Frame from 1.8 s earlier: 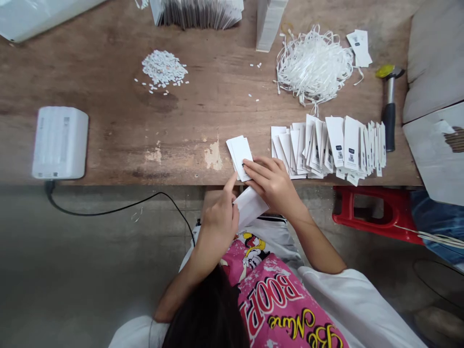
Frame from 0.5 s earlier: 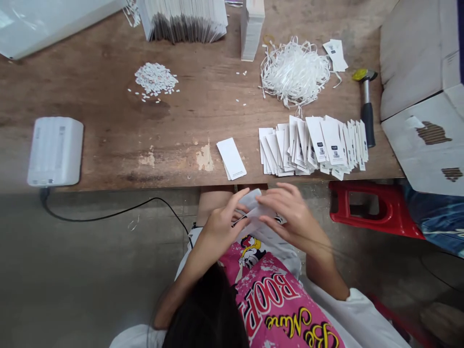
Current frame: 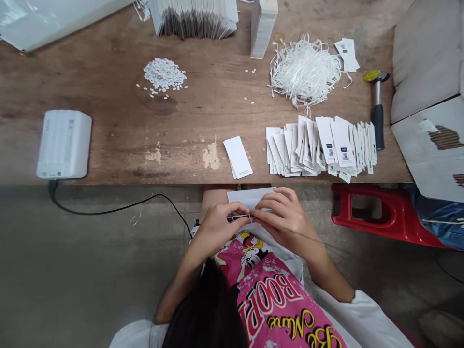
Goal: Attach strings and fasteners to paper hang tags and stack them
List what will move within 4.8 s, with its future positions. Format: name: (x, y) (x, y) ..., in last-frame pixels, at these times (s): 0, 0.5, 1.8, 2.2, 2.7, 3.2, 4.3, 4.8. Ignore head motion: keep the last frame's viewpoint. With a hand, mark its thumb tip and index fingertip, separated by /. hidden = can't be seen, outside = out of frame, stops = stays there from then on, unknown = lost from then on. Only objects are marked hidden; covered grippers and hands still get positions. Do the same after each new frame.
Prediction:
white paper hang tag: (238, 157) (238, 157) (238, 157) (238, 157) (237, 156) (321, 140) (332, 137) (332, 137)
white sticker backing sheet: (249, 203) (252, 207) (249, 203) (248, 205) (251, 211) (252, 211) (238, 200) (247, 206)
small black printed sticker: (251, 216) (261, 187) (240, 164) (239, 163) (241, 163) hidden (335, 146) (335, 146)
left hand: (249, 219)/(251, 216) (241, 205)/(246, 186) (232, 199)/(241, 171) (231, 200)/(240, 171) (236, 206)/(232, 172) (235, 208)/(232, 179) (240, 205)/(239, 191) (235, 198)/(239, 180)
right hand: (260, 215)/(252, 213) (262, 187)/(260, 188) (240, 161)/(238, 167) (252, 154)/(239, 138) (244, 175)/(240, 162) (330, 160)/(329, 150) (253, 210)/(243, 212) (255, 192)/(253, 194)

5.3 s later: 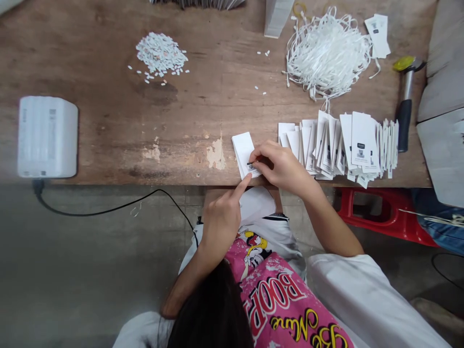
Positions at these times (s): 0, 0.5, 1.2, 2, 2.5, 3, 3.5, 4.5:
white paper hang tag: (246, 155) (246, 155) (247, 156) (372, 137) stops
white sticker backing sheet: (256, 205) (257, 205) (253, 209) (264, 213) (248, 207) (244, 204) (243, 203) (258, 241)
small black printed sticker: (251, 164) (250, 165) (250, 165) (373, 147) stops
left hand: (233, 200)/(247, 175) (235, 200)/(248, 172) (234, 205)/(233, 176) (250, 215)/(253, 196) (248, 211)/(242, 194) (245, 208)/(239, 196) (247, 210)/(239, 194) (253, 214)/(243, 195)
right hand: (257, 161)/(252, 164) (257, 162)/(251, 164) (254, 181)/(246, 170) (328, 199)/(334, 183) (265, 218)/(252, 214) (263, 218)/(251, 216) (260, 218)/(248, 211) (256, 228)/(254, 218)

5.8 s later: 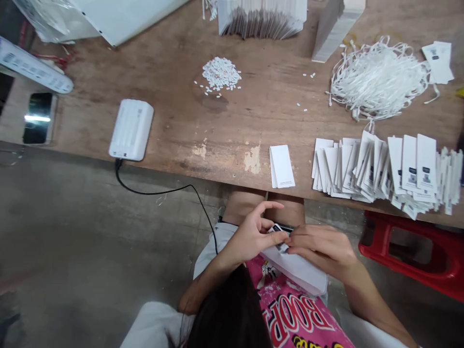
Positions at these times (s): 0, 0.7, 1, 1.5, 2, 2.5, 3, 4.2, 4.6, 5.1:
white paper hang tag: (283, 166) (283, 166) (283, 166) (283, 166) (283, 166) (283, 166) (283, 166) (296, 165) outside (430, 170)
white sticker backing sheet: (294, 265) (304, 264) (301, 256) (279, 225) (283, 221) (280, 220) (280, 221) (275, 233) (279, 232) (285, 232)
small black printed sticker: hidden (288, 238) (289, 240) (285, 222) (295, 182) (286, 173) (284, 174) (303, 170) (354, 175) (429, 183)
left hand: (295, 235)/(284, 209) (288, 225)/(277, 202) (286, 225)/(275, 203) (279, 212)/(264, 197) (272, 203)/(281, 184) (267, 202)/(279, 182) (268, 203)/(279, 181) (263, 212)/(254, 184) (273, 218)/(270, 213) (275, 218)/(278, 219)
right hand: (292, 250)/(286, 247) (296, 247)/(291, 228) (293, 237)/(290, 227) (294, 234)/(289, 223) (305, 180)/(307, 176) (291, 168)/(288, 166) (288, 169)/(284, 166) (309, 184)/(303, 176) outside (300, 235)/(298, 226)

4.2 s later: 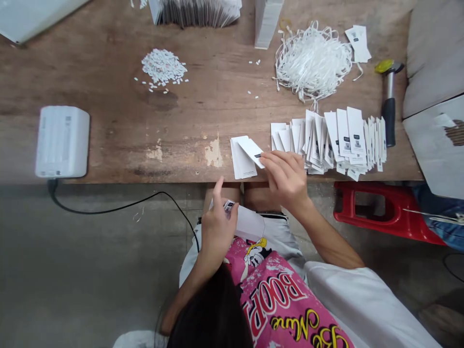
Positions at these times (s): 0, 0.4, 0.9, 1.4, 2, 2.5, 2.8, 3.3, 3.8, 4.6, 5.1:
white paper hang tag: (252, 152) (388, 121) (359, 137) stops
white sticker backing sheet: (246, 221) (249, 220) (250, 219) (245, 208) (243, 207) (243, 204) (250, 213) (254, 214) (254, 214) (252, 213) (248, 216)
small black printed sticker: (259, 156) (302, 152) (359, 148) stops
small black printed sticker: hidden hidden (246, 215) (246, 213) (250, 206) (250, 206) (249, 211) (247, 164) (244, 167) (244, 165) (245, 168)
left hand: (234, 205)/(220, 178) (241, 208)/(239, 204) (239, 207)/(244, 207) (241, 208)/(233, 190) (247, 207)/(243, 198) (242, 207)/(239, 204) (242, 205)/(239, 199) (241, 197)/(247, 176) (239, 198)/(246, 176) (236, 198)/(243, 173) (231, 204)/(223, 179)
right hand: (267, 168)/(258, 161) (392, 150)/(394, 131) (264, 218)/(257, 210) (251, 218)/(247, 208) (256, 213)/(254, 205) (254, 216)/(253, 209) (255, 215)/(252, 214) (249, 166)/(249, 164) (248, 167)/(247, 166) (258, 159)/(247, 152) (253, 179)/(245, 172)

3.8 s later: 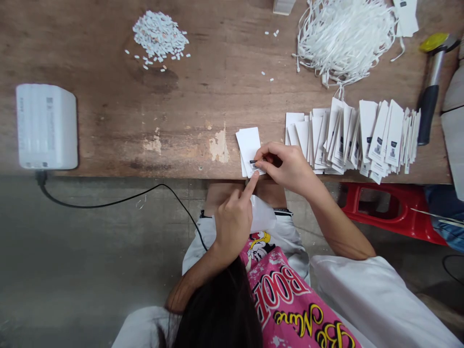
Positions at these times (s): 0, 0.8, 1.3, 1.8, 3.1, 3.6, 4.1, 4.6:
white sticker backing sheet: (261, 215) (259, 213) (255, 218) (254, 220) (255, 240) (256, 229) (261, 216) (261, 217)
small black printed sticker: hidden hidden hidden hidden hidden (262, 219) (255, 165) (253, 165)
left hand: (245, 196)/(254, 173) (242, 196)/(251, 170) (237, 203)/(229, 177) (248, 210)/(246, 208) (256, 210)/(258, 209) (250, 202)/(253, 199) (244, 191)/(250, 172) (245, 191)/(249, 172)
right hand: (257, 163)/(257, 163) (270, 156)/(258, 147) (264, 178)/(254, 170) unknown

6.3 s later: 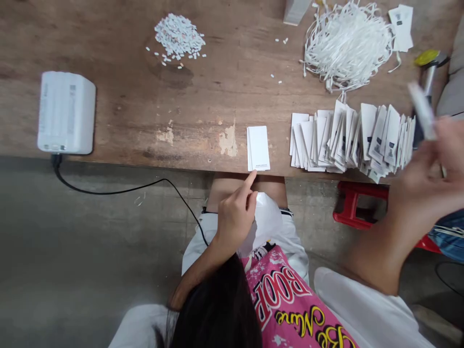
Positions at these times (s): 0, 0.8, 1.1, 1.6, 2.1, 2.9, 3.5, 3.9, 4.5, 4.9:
small stack of white hang tags: (258, 148) (258, 148) (258, 148) (258, 148) (259, 145) (259, 144) (263, 144) (265, 144) stops
white sticker backing sheet: (265, 218) (247, 206) (239, 203) (237, 197) (238, 193) (237, 191) (238, 191) (238, 191) (238, 189) (250, 191)
left hand: (252, 193)/(256, 173) (207, 236)/(226, 197) (241, 223)/(240, 208) (247, 211)/(246, 211) (253, 208)/(252, 210) (252, 204)/(255, 205) (252, 205)/(255, 206) (253, 204)/(256, 207) (252, 202)/(256, 202) (259, 206)/(261, 207)

